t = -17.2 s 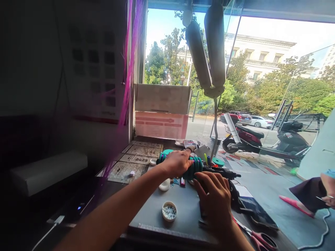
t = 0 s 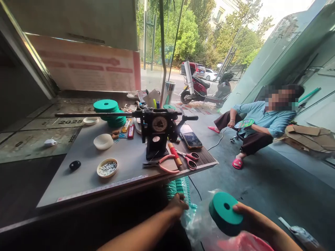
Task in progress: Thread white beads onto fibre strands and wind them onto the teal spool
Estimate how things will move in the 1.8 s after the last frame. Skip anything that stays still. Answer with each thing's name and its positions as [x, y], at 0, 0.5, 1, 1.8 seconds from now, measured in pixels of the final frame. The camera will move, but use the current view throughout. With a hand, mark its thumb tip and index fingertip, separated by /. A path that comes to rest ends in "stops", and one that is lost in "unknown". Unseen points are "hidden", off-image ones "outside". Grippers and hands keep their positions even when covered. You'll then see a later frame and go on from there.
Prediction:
stack of empty teal spools: [226, 213] [98, 229] outside outside
left hand: [193, 208]/[189, 198] outside/[48, 202] outside outside
right hand: [231, 205]/[218, 204] [133, 204]/[96, 220] outside unknown

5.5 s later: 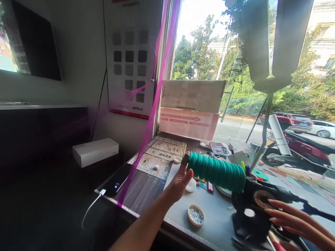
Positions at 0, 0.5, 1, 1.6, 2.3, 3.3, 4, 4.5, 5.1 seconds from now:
stack of empty teal spools: [230, 176] [232, 174] [232, 174] [232, 174] [232, 174] [239, 173] [239, 176] [235, 173] [228, 178]
stack of empty teal spools: [202, 166] [203, 164] [203, 164] [203, 164] [203, 164] [199, 156] [197, 158] [197, 155] [201, 165]
black spindle knob: hidden [174, 169] [183, 157] [183, 159] [184, 156] [187, 160] stops
black winder crank handle: [322, 213] [322, 213] [322, 213] [308, 223] outside hidden hidden hidden hidden
left hand: [193, 169]/[193, 156] [186, 172]/[182, 174] [196, 156]/[191, 156] [196, 156]/[192, 158] [195, 157]/[192, 158] [236, 188]/[242, 156] [241, 198]/[260, 157] [234, 190]/[251, 157] [198, 212]/[195, 193]

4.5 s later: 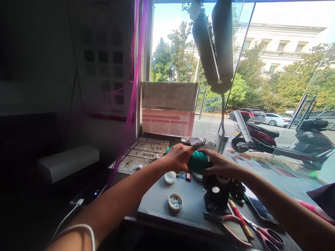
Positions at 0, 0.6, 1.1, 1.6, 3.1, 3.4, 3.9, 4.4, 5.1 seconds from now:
stack of empty teal spools: [170, 151] [166, 160] stops
small round dish of white beads: [175, 202] [171, 200] [162, 191] [163, 175] [163, 174] [163, 174] [163, 174] [163, 173] [167, 172]
left hand: [194, 174]/[205, 146] [172, 201]/[170, 185] [164, 198]/[161, 184] [165, 180]/[158, 167] [165, 179]/[158, 167] [165, 179]/[158, 166] [165, 178]/[158, 166] [164, 179]/[159, 166] [170, 178]/[164, 166]
right hand: [201, 173]/[195, 154] [173, 201]/[171, 204] [163, 190]/[164, 199] [161, 150]/[164, 154] [164, 151]/[165, 154] [162, 151]/[162, 151] [160, 154]/[164, 149] [162, 151]/[163, 150] [171, 168]/[169, 173]

